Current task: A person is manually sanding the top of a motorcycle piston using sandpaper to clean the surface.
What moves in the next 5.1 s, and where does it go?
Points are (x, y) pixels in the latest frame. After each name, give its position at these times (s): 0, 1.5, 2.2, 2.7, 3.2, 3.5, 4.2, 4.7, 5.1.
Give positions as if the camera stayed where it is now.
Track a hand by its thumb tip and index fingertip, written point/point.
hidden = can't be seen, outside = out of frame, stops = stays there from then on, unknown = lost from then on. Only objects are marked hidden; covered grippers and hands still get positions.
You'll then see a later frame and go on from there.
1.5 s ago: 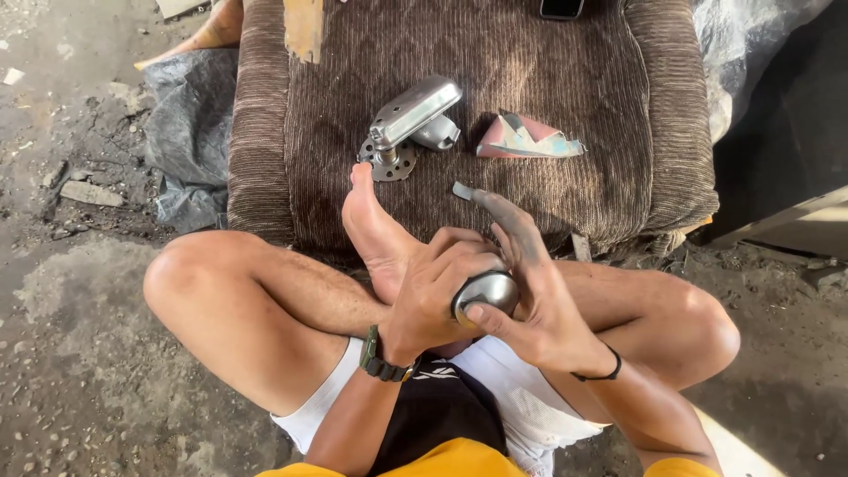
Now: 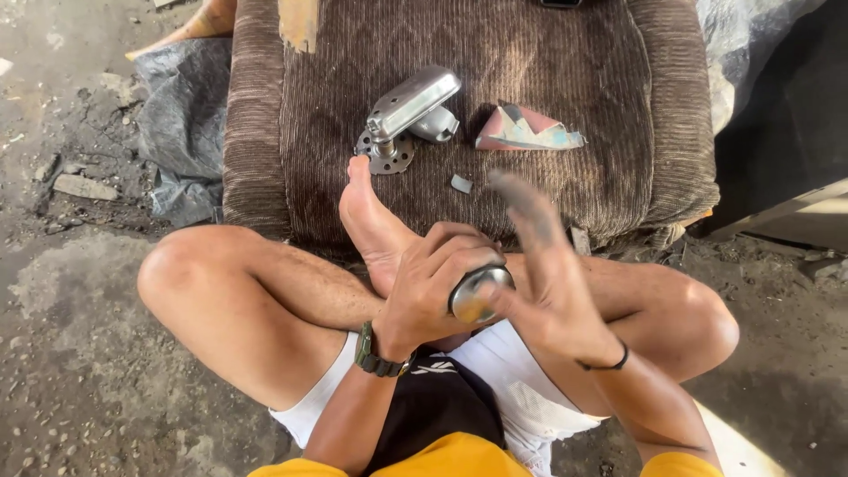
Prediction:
round silver metal piston: (480, 294) (480, 287) (475, 272) (470, 267) (469, 265) (465, 262) (471, 265) stops
small dark sandpaper piece: hidden hidden (473, 285) (467, 289) (463, 281) (463, 284) (455, 282) (458, 286) (457, 290)
left hand: (506, 281)/(496, 256) (506, 285)/(494, 250) (494, 282)/(482, 238) (488, 276)/(476, 231) (493, 269)/(476, 234) (489, 270)/(474, 229) (492, 272)/(478, 234) (491, 271)/(476, 231) (495, 277)/(479, 240)
right hand: (479, 287)/(497, 183) (475, 286)/(509, 173) (461, 298)/(486, 186) (453, 299)/(477, 196) (451, 292)/(478, 186) (451, 292)/(476, 190) (445, 294)/(466, 184) (445, 298)/(467, 188) (446, 302)/(466, 188)

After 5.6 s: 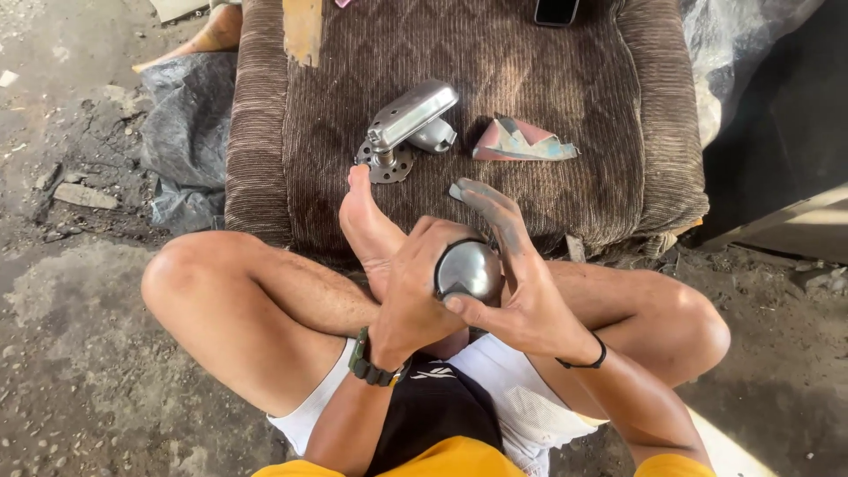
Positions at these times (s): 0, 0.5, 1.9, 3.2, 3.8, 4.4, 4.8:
round silver metal piston: (468, 273) (466, 274) (454, 269) (459, 274) (461, 282) (456, 291) (456, 294)
small dark sandpaper piece: (456, 291) (459, 295) (480, 284) (473, 294) (491, 279) (485, 295) (478, 299)
left hand: (493, 284)/(479, 243) (494, 287)/(481, 248) (491, 294)/(469, 233) (493, 301)/(476, 241) (495, 314)/(483, 251) (487, 323)/(482, 259) (490, 327)/(486, 264)
right hand: (444, 304)/(462, 193) (446, 306)/(462, 198) (468, 297)/(485, 186) (461, 311)/(462, 201) (482, 289)/(491, 183) (479, 310)/(477, 197) (472, 313)/(466, 205)

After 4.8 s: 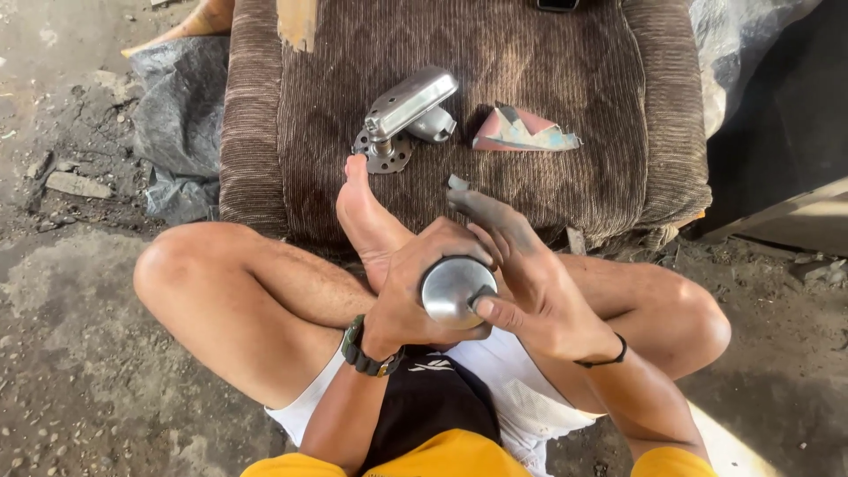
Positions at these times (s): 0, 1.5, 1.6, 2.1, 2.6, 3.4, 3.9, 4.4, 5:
round silver metal piston: (457, 291) (472, 294) (475, 293) (473, 282) (457, 266) (444, 260) (451, 261) (459, 263) (450, 243)
small dark sandpaper piece: (481, 297) (485, 268) (475, 285) (466, 288) (457, 285) (446, 287) (449, 285) (452, 285) (472, 256)
left hand: (492, 324)/(488, 262) (498, 285)/(488, 250) (492, 278)/(488, 253) (494, 290)/(487, 250) (484, 280)/(468, 233) (476, 267)/(449, 222) (477, 269)/(456, 222) (486, 266)/(463, 225) (497, 261)/(451, 208)
right hand: (474, 311)/(467, 201) (482, 273)/(503, 163) (471, 292)/(480, 186) (456, 301)/(471, 183) (444, 302)/(463, 185) (440, 298)/(453, 189) (439, 296)/(456, 190) (440, 295)/(459, 186) (462, 266)/(465, 204)

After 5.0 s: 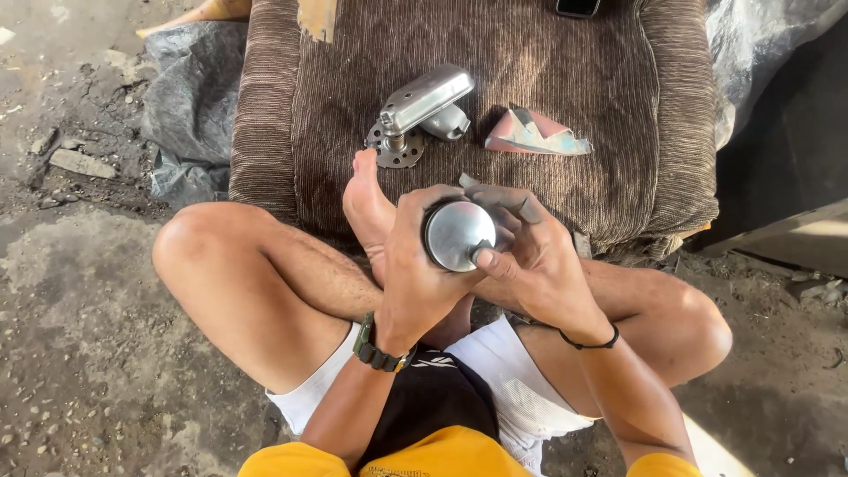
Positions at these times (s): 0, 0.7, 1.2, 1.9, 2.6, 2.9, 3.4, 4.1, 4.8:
small dark sandpaper piece: (481, 249) (473, 244) (479, 254) (485, 250) (481, 265) (492, 254) (488, 263) (494, 258) (482, 272)
left hand: (507, 255)/(462, 200) (499, 226)/(443, 178) (494, 240)/(434, 207) (502, 258)/(471, 163) (508, 256)/(473, 197) (512, 249)/(472, 201) (507, 253)/(465, 201) (511, 252)/(471, 200) (512, 261)/(474, 199)
right hand: (471, 259)/(475, 197) (461, 247)/(461, 194) (470, 254)/(463, 217) (479, 261)/(461, 208) (475, 277)/(459, 217) (491, 259)/(462, 216) (482, 267)/(458, 210) (492, 261)/(459, 215) (479, 276)/(463, 215)

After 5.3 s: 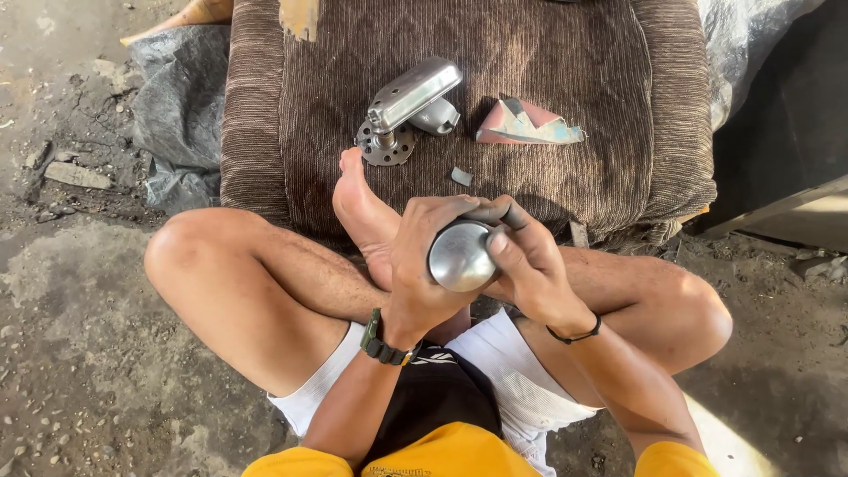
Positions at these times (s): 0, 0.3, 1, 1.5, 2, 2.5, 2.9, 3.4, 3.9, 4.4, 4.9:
round silver metal piston: (462, 256) (459, 256) (462, 261) (469, 263) (471, 262) (471, 261) (471, 262) (470, 263) (473, 265) stops
small dark sandpaper piece: (494, 237) (481, 249) (480, 253) (468, 277) (472, 277) (462, 272) (468, 259) (477, 271) (465, 264) (482, 276) (462, 282)
left hand: (513, 252)/(476, 204) (510, 259)/(474, 204) (507, 255)/(484, 209) (512, 253)/(490, 212) (510, 251)/(494, 212) (506, 254)/(492, 213) (499, 254)/(491, 211) (508, 260)/(494, 217) (500, 260)/(496, 219) (502, 275)/(495, 220) (505, 275)/(498, 219)
right hand: (491, 246)/(474, 225) (480, 261)/(473, 229) (482, 254)/(478, 229) (466, 283)/(484, 234) (464, 283)/(480, 234) (458, 277)/(482, 237) (471, 257)/(482, 233) (475, 276)/(486, 237) (468, 268)/(486, 241) (477, 281)/(489, 244) (461, 292)/(485, 246)

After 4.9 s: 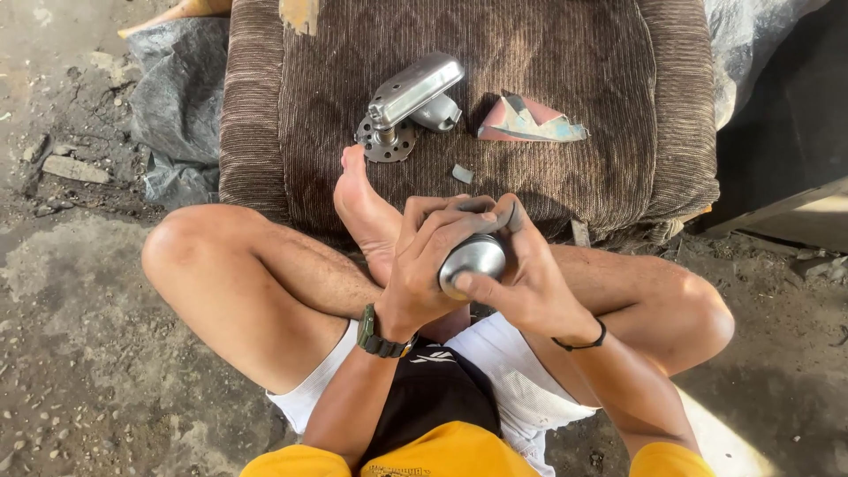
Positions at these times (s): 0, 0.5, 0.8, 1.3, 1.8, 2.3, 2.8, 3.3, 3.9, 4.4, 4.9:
round silver metal piston: (472, 266) (465, 267) (466, 266) (472, 265) (471, 266) (477, 266) (476, 263) (457, 237) (451, 239) (445, 233) (448, 225)
small dark sandpaper piece: (460, 278) (481, 271) (477, 262) (462, 282) (474, 259) (463, 283) (475, 248) (488, 225) (478, 245) (468, 240) (471, 231)
left hand: (504, 272)/(497, 214) (505, 268)/(492, 214) (506, 266)/(491, 212) (507, 279)/(498, 211) (511, 265)/(497, 210) (523, 279)/(506, 209) (515, 257)/(501, 208) (503, 243)/(460, 199) (494, 246)/(447, 201) (490, 243)/(442, 202) (485, 235)/(441, 195)
right hand: (460, 289)/(483, 242) (476, 273)/(487, 238) (474, 268)/(485, 243) (460, 293)/(484, 241) (477, 264)/(489, 244) (464, 293)/(488, 242) (475, 253)/(486, 239) (491, 223)/(500, 218) (481, 251)/(478, 254) (468, 252)/(472, 211) (470, 239)/(478, 213)

